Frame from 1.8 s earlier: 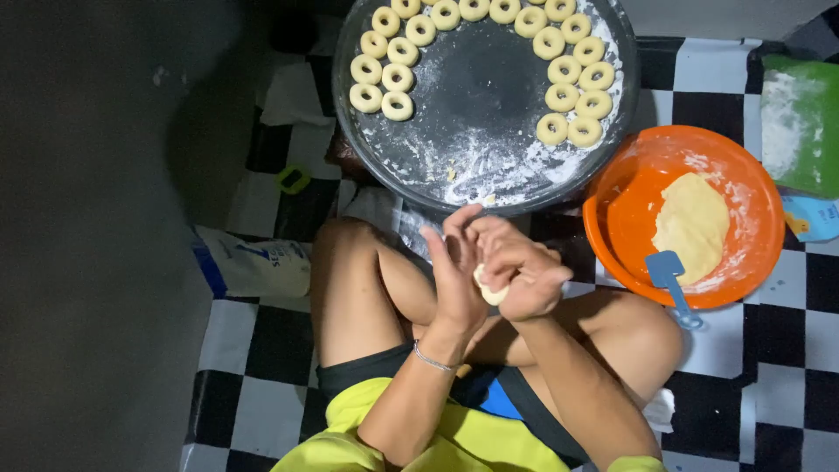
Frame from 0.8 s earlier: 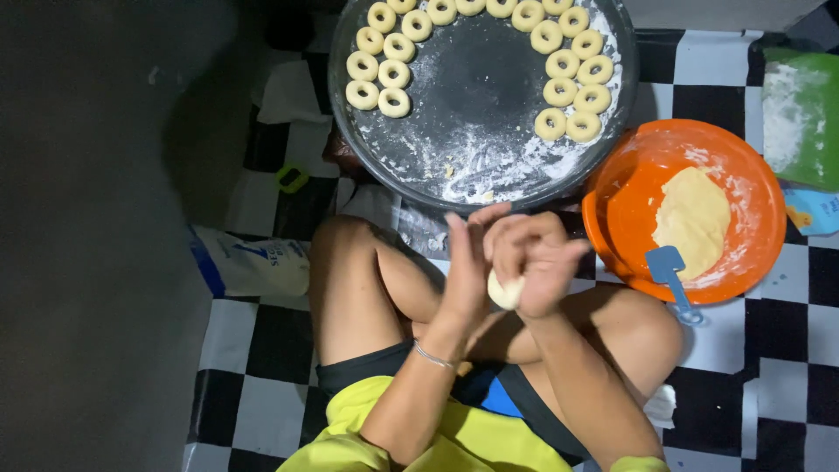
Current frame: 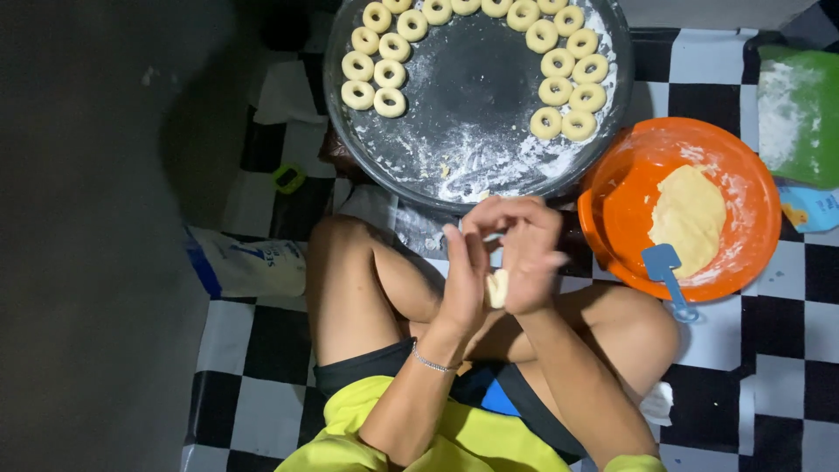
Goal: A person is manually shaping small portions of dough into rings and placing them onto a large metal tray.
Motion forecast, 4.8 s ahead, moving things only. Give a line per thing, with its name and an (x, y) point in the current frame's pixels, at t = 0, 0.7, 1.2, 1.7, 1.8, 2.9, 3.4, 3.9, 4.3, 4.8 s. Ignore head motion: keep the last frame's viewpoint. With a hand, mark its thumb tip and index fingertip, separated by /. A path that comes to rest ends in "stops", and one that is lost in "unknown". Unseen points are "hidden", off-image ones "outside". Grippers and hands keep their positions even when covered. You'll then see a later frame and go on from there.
small piece of pale dough: (497, 288) (505, 284) (493, 283) (483, 278) (478, 281) (494, 290) (463, 251) (436, 217) (419, 224) (397, 224)
left hand: (444, 223)/(498, 207) (458, 211)/(520, 208) (413, 227)/(468, 201) (432, 223)/(489, 200) (422, 220)/(477, 202) (422, 223)/(485, 199) (517, 233)/(531, 230) (424, 202)/(431, 196) (406, 200)/(424, 197) (379, 205)/(415, 177)
right hand: (567, 266)/(496, 213) (590, 250)/(497, 239) (554, 283)/(470, 253) (485, 215)/(487, 198) (493, 222)/(481, 214) (565, 258)/(492, 291) (582, 176)/(547, 158) (486, 194)/(496, 188) (474, 202)/(483, 196) (427, 270)/(414, 250)

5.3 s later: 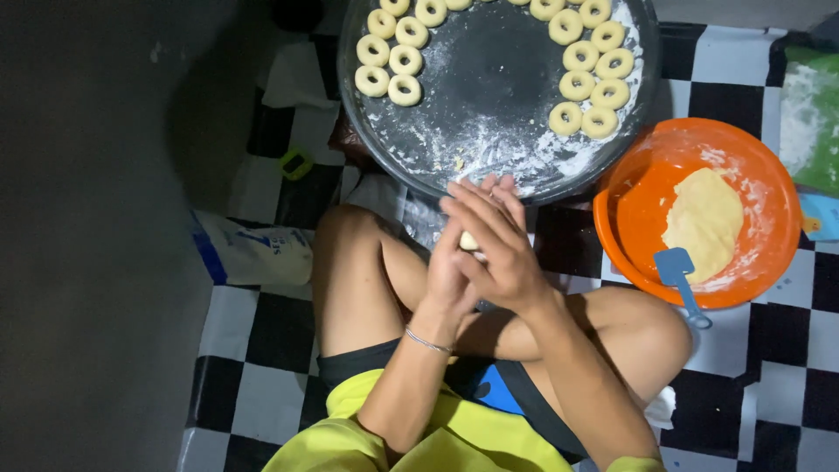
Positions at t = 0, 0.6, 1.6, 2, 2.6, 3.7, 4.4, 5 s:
small piece of pale dough: (469, 241) (476, 246) (516, 241) (524, 232) (448, 243) (492, 255) hidden hidden
left hand: (432, 208)/(464, 173) (391, 214)/(479, 168) (497, 232)/(524, 193) (510, 235)/(527, 223) (442, 207)/(450, 185) (384, 218)/(475, 167) (403, 229)/(499, 184) (470, 198)/(477, 176)
right hand: (449, 256)/(443, 202) (476, 242)/(451, 209) (530, 210)/(523, 146) (537, 250)/(494, 180) (455, 260)/(442, 213) (492, 253)/(470, 188) (481, 244)/(469, 192) (440, 320)/(400, 265)

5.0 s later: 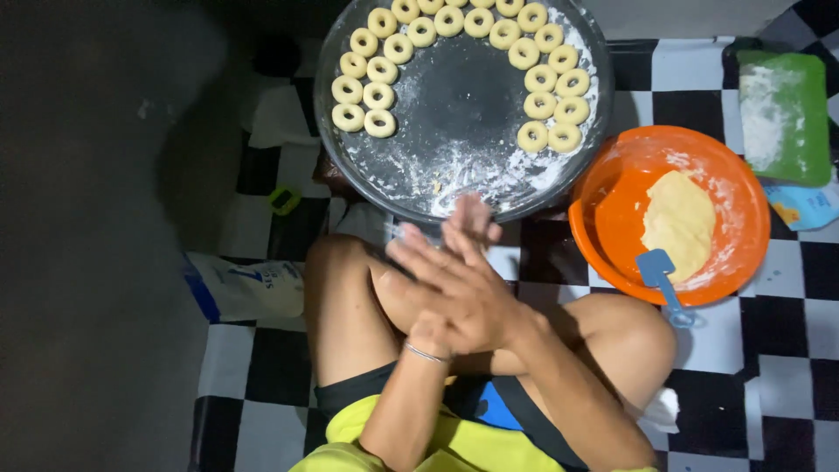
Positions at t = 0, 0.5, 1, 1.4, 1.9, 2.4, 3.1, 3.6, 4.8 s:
small piece of pale dough: hidden hidden (478, 275) (480, 272) (471, 271) (469, 273) (467, 276) (461, 274) (465, 287)
left hand: (455, 215)/(461, 193) (429, 245)/(471, 209) (390, 244)/(473, 198) (393, 245)/(479, 200) (370, 237)/(459, 184) (359, 223)/(435, 174) (400, 231)/(450, 194) (366, 236)/(456, 187) (401, 243)/(479, 211)
right hand: (425, 330)/(383, 280) (448, 297)/(406, 247) (474, 246)/(454, 196) (471, 258)/(461, 200) (477, 257)/(457, 215) (432, 288)/(410, 253) (414, 319)/(375, 296) (462, 250)/(441, 214) (469, 248)/(445, 218)

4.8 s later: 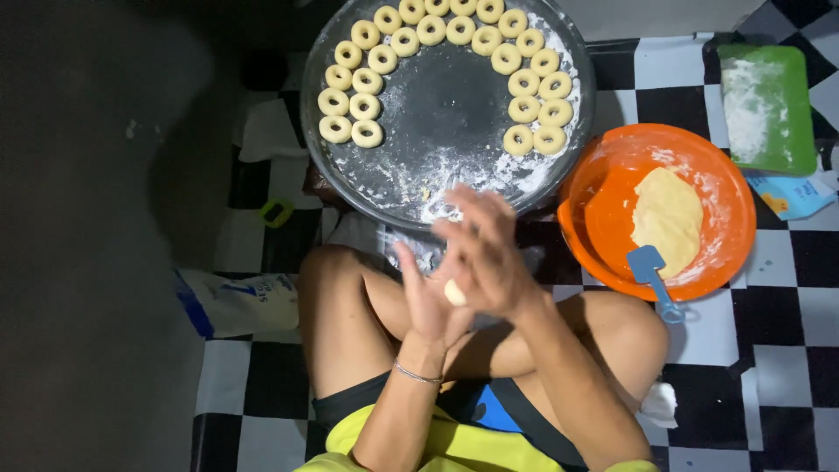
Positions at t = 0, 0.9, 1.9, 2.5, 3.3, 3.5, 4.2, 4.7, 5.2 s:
small piece of pale dough: (455, 292) (453, 279) (439, 308) (464, 281) (466, 289) (471, 277) (480, 268) (467, 269) (463, 258)
left hand: (391, 252)/(466, 218) (370, 254)/(455, 203) (377, 247)/(446, 203) (408, 238)/(470, 220) (444, 214)/(491, 226) (392, 244)/(464, 196) (402, 256)/(481, 208) (371, 248)/(446, 191) (388, 238)/(450, 190)
right hand: (456, 254)/(430, 225) (453, 247)/(431, 213) (411, 354)/(379, 312) (459, 277)/(421, 230) (469, 316)/(430, 260) (473, 261)/(447, 216) (487, 238)/(470, 192) (469, 266)/(446, 227) (436, 318)/(406, 278)

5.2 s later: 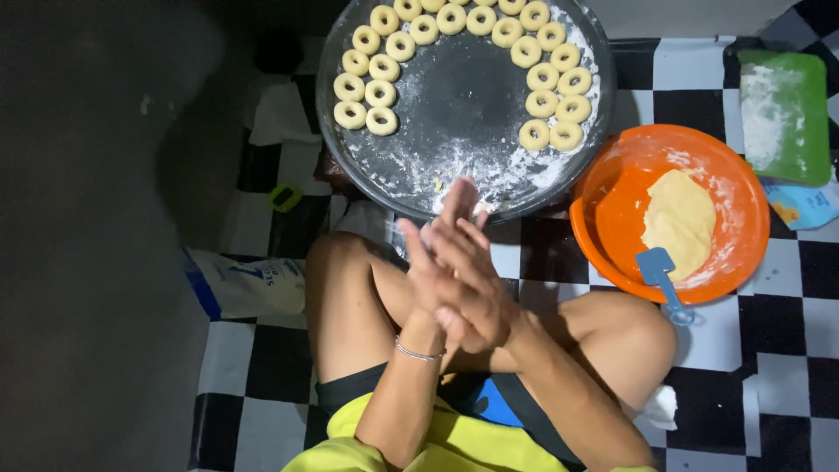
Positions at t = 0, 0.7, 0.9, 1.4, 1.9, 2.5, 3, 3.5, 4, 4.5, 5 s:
small piece of pale dough: (470, 249) (465, 235) (459, 228) (464, 227) (473, 229) (471, 235) (465, 239) (477, 242) stops
left hand: (394, 224)/(459, 178) (454, 231)/(466, 218) (460, 233)/(452, 209) (466, 234)/(459, 214) (463, 230)/(465, 215) (480, 244)/(474, 222) (473, 241)/(469, 223) (477, 249)/(472, 233) (472, 247)/(470, 227) (467, 241)/(462, 225) (474, 246)/(471, 235)
right hand: (441, 308)/(413, 266) (457, 252)/(457, 219) (460, 240)/(456, 211) (464, 240)/(466, 213) (473, 229)/(476, 233) (480, 228)/(485, 251) (478, 228)/(479, 251) (483, 228)/(483, 242) (471, 230)/(482, 250) (478, 223)/(476, 241) (476, 228)/(479, 243)

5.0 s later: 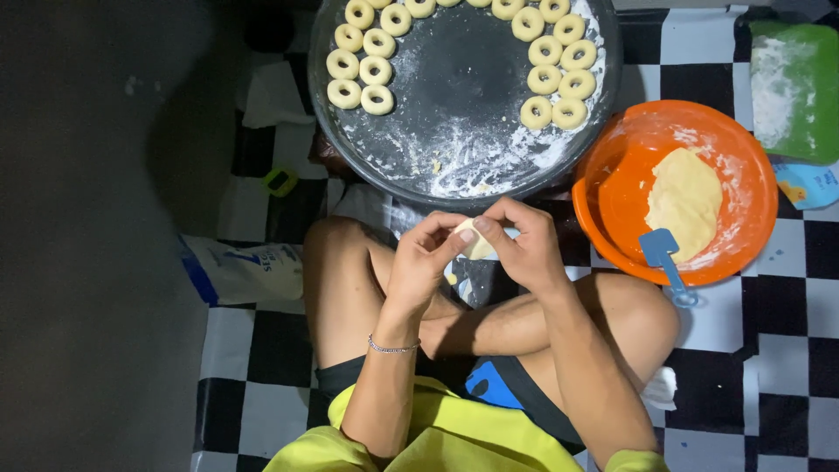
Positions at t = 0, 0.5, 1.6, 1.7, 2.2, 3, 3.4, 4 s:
left hand: (475, 237)/(472, 224) (473, 235)/(470, 221) (466, 228)/(469, 219) (468, 230)/(469, 221) (464, 223)/(464, 215) (464, 227)/(458, 214) (459, 221)/(454, 201) (478, 230)/(481, 223)
right hand: (477, 217)/(480, 233) (482, 216)/(482, 232) (480, 223)/(484, 247) (481, 219)/(484, 245) (484, 219)/(486, 244) (463, 234)/(479, 237) (466, 237)/(486, 247) (486, 214)/(494, 237)

